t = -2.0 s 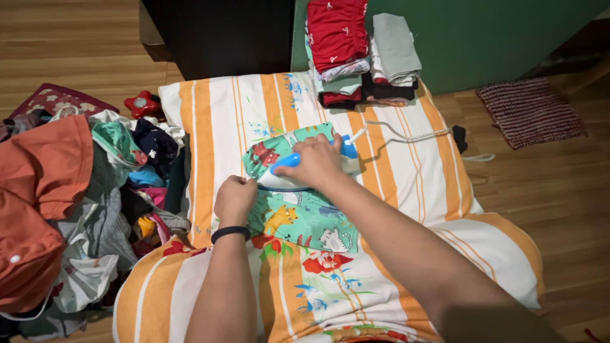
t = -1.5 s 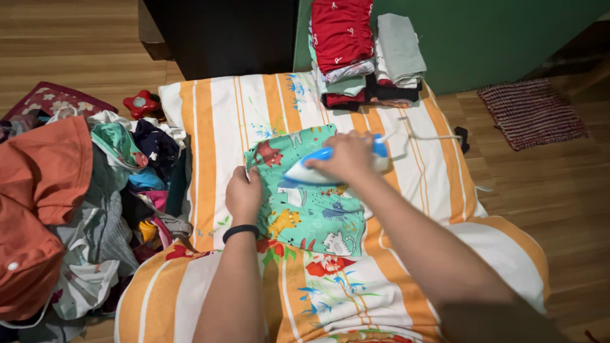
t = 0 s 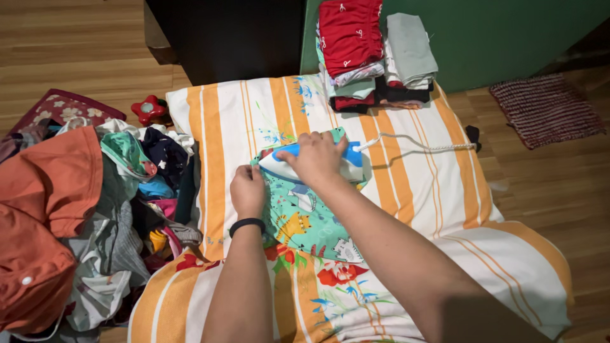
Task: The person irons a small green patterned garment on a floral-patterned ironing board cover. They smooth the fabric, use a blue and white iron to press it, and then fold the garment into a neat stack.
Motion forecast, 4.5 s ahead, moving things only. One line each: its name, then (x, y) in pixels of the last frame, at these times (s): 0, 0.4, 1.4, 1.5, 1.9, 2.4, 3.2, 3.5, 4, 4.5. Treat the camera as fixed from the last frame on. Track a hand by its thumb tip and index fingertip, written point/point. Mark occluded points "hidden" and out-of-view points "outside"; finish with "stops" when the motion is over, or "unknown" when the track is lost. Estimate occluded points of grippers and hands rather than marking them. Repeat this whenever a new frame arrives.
blue and white iron: (315, 163) (342, 152) (413, 149) stops
green cat-print shorts: (310, 197) (315, 199) (314, 196) (314, 197) (313, 198) (314, 198) (307, 203) (303, 207) (303, 199) (297, 73)
left hand: (256, 166)/(252, 171) (256, 166)/(253, 172) (261, 172)/(263, 186) (268, 180)/(270, 194) (269, 189)/(272, 198) (267, 183)/(271, 189) (267, 178)/(270, 183) (267, 187)/(255, 207) (265, 170)/(256, 171) (201, 91)/(209, 83)
right hand: (278, 156)/(303, 145) (307, 137)/(336, 128) (383, 131)/(405, 109) (366, 146)/(379, 145) (350, 186)/(349, 192) (351, 180)/(351, 178) (364, 179)/(356, 180) (354, 175)/(355, 171) (347, 165)/(348, 162) (375, 75)/(372, 60)

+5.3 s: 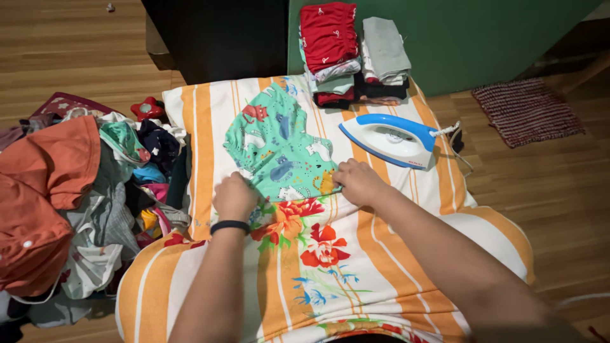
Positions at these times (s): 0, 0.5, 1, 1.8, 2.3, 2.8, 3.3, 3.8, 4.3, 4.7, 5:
blue and white iron: (392, 140) (390, 134) (362, 140) (360, 161) (363, 159) (341, 172) (353, 161) (351, 154) (347, 159) (348, 157) (354, 156)
left hand: (253, 192)/(242, 182) (352, 195)/(330, 166) (289, 179)/(264, 158) (296, 194)/(258, 162) (285, 185)/(257, 162) (276, 183)/(259, 163) (280, 185)/(259, 164) (342, 208)/(333, 178) (258, 173)/(252, 170) (255, 170)/(242, 175) (250, 160)/(237, 168)
right hand: (345, 185)/(338, 186) (373, 131)/(379, 108) (345, 132)/(351, 115) (340, 171)/(343, 154) (336, 154)/(349, 140) (317, 154)/(334, 149) (329, 141)/(348, 137) (328, 137)/(341, 133) (325, 148)/(337, 139) (328, 144)/(338, 132) (341, 145)/(344, 131)

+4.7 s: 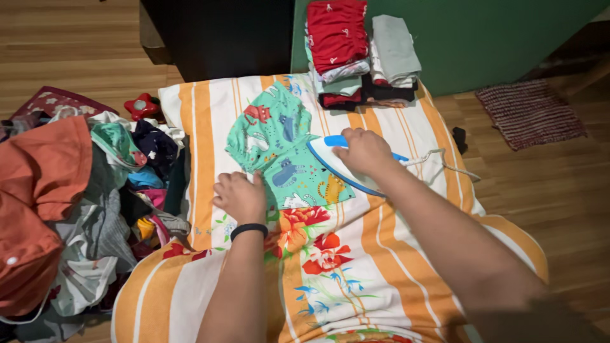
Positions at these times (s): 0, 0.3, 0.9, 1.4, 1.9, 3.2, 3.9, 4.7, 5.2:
blue and white iron: (356, 163) (361, 162) (350, 155) (316, 161) (306, 165) (326, 165) (308, 170) (360, 169) (362, 173)
left hand: (258, 175)/(244, 180) (253, 164)/(239, 172) (251, 162)/(248, 179) (248, 166)/(244, 179) (248, 166)/(245, 175) (249, 170)/(247, 178) (247, 171)/(244, 174) (261, 186)/(243, 183) (309, 208)/(305, 204)
right hand: (335, 150)/(346, 136) (349, 151)/(352, 136) (331, 153)/(336, 138) (293, 164)/(294, 145) (282, 169)/(285, 148) (300, 169)/(306, 149) (280, 173)/(288, 151) (336, 173)/(341, 153) (343, 182)/(345, 163)

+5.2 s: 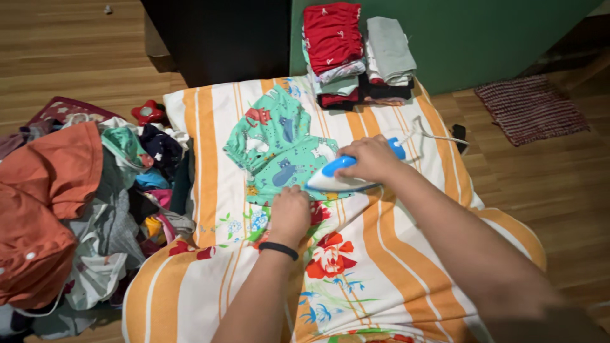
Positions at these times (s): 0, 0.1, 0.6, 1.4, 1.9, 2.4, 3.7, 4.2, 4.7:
blue and white iron: (357, 169) (358, 174) (361, 175) (306, 177) (346, 172) (328, 179) (332, 173) (391, 143) (397, 144)
left hand: (307, 205)/(304, 201) (300, 208)/(299, 205) (250, 187)/(238, 198) (251, 185)/(246, 188) (251, 178)/(244, 182) (256, 192)/(248, 187) (254, 194)/(246, 192) (257, 187)/(250, 195) (258, 172)/(252, 178)
right hand: (339, 178)/(341, 159) (345, 187)/(342, 167) (346, 189)/(345, 169) (283, 184)/(290, 165) (323, 174)/(333, 153) (306, 185)/(312, 166) (306, 172)/(316, 154) (368, 125)/(383, 117) (337, 174)/(345, 174)

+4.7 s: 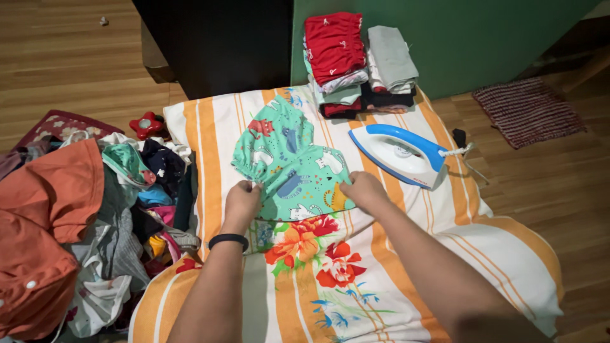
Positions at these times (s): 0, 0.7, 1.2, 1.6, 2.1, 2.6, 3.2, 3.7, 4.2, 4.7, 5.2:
blue and white iron: (402, 154) (402, 154) (402, 154) (398, 151) (386, 156) (384, 156) (379, 156) (379, 161) (373, 157) (359, 144) (366, 154)
green cat-print shorts: (291, 164) (301, 193) (306, 193) (303, 194) (302, 190) (305, 190) (306, 192) (311, 199) (314, 199) (309, 203) (304, 199)
left hand: (261, 185)/(255, 191) (253, 184)/(252, 197) (259, 183)/(256, 193) (267, 191)/(255, 204) (350, 249)/(348, 223) (353, 239)/(352, 238) (255, 177)/(243, 180) (311, 145)/(298, 139) (313, 134)/(309, 135) (299, 159)/(295, 161) (263, 180)/(250, 196)
right hand: (341, 186)/(350, 185) (330, 160)/(336, 159) (349, 172)/(356, 164) (372, 138)/(385, 121) (365, 153)/(379, 142) (361, 164)/(372, 147) (356, 163)/(369, 148) (364, 162)/(371, 147) (351, 147)/(367, 139) (336, 133)/(354, 128) (353, 160)/(359, 143)

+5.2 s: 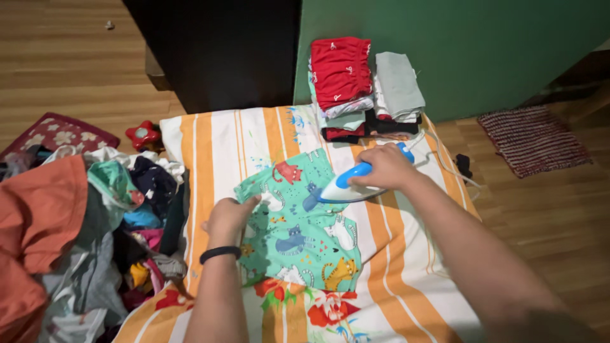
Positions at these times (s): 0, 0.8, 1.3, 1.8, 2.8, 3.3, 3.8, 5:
blue and white iron: (367, 177) (302, 193) (368, 182) (297, 190) (304, 181) (343, 173) (308, 181) (337, 178)
left hand: (257, 200)/(243, 215) (242, 200)/(239, 208) (240, 194)/(234, 205) (237, 190)/(231, 195) (234, 184)/(231, 191) (239, 185)/(232, 196) (236, 184)/(234, 188) (240, 184)/(236, 189)
right hand: (352, 184)/(360, 166) (272, 204)/(283, 176) (345, 186)/(358, 168) (266, 198)/(278, 170) (272, 186)/(286, 171) (317, 175)/(333, 152) (273, 182)/(294, 169) (310, 176)/(329, 162)

